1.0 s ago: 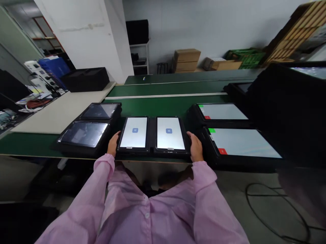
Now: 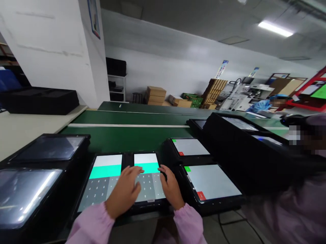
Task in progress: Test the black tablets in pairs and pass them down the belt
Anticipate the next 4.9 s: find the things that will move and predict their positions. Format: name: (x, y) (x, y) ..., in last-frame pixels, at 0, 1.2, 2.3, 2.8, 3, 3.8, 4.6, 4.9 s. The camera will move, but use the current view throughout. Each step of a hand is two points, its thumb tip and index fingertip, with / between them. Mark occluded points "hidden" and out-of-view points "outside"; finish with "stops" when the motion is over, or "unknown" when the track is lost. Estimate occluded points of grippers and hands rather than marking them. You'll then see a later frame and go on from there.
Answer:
left hand: (134, 183)/(142, 171) (131, 185)/(142, 174) (79, 185)/(82, 177) (81, 188)/(84, 178) (80, 189)/(85, 179) (79, 189)/(82, 180) (78, 188)/(81, 180) (92, 184)/(96, 173)
right hand: (163, 174)/(161, 166) (151, 185)/(146, 178) (164, 181)/(161, 176) (165, 183)/(162, 177) (166, 184)/(163, 176) (148, 180)/(144, 174) (158, 174)/(155, 167) (142, 180)/(141, 171)

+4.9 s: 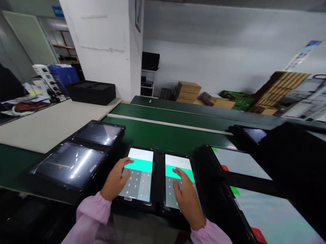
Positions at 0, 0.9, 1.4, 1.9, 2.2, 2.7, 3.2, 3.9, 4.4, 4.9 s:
left hand: (128, 169)/(131, 160) (122, 176)/(130, 166) (119, 181)/(126, 172) (112, 174)/(115, 168) (112, 173)/(115, 168) (113, 169)/(114, 165) (127, 160)/(130, 154) (123, 160)/(123, 152) (123, 166)/(123, 156) (128, 150)/(129, 143)
right hand: (176, 180)/(174, 170) (155, 177)/(149, 168) (146, 177)/(141, 169) (148, 174)/(144, 168) (162, 171)/(158, 162) (182, 169)/(179, 161) (198, 178)/(198, 173) (197, 178)/(197, 172) (196, 179)/(196, 175) (190, 162)/(191, 158)

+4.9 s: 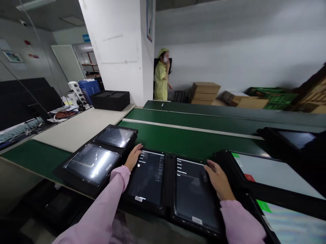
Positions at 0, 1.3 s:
right hand: (205, 166)/(206, 162) (194, 167)/(200, 158)

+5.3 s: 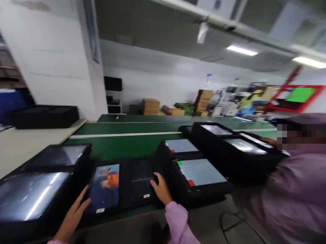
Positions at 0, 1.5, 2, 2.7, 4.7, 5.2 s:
left hand: (87, 197)/(88, 187) (93, 211)/(89, 192) (97, 202)/(91, 188) (94, 196)/(90, 190) unknown
right hand: (152, 180)/(153, 172) (153, 197)/(157, 181) (151, 187)/(158, 180) (150, 181)/(155, 177) (144, 187)/(145, 175) (152, 173)/(156, 167)

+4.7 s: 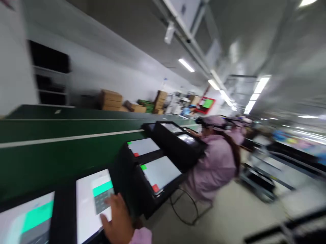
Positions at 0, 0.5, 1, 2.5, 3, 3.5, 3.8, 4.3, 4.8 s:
right hand: (104, 217)/(106, 199) (116, 191)/(122, 181) (120, 184)/(118, 179) (112, 198)/(110, 191) (113, 195)/(109, 189) (112, 197)/(109, 191) (115, 198)/(114, 191) (60, 235)/(51, 228) (58, 237)/(49, 232)

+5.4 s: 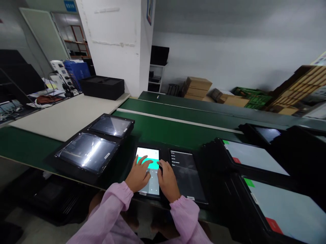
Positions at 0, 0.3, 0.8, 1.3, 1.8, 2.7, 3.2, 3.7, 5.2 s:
left hand: (146, 173)/(154, 164) (141, 170)/(148, 162) (129, 178)/(136, 168) (125, 165)/(127, 159) (128, 164)/(129, 159) (135, 151)/(135, 150) (135, 150)/(135, 148) (135, 151)/(135, 148) (138, 147)/(135, 148)
right hand: (160, 169)/(157, 162) (160, 169)/(156, 163) (145, 179)/(139, 170) (154, 170)/(151, 163) (163, 167)/(160, 160) (202, 168)/(198, 167) (200, 168)/(197, 167) (198, 169)/(198, 168) (193, 155)/(195, 157)

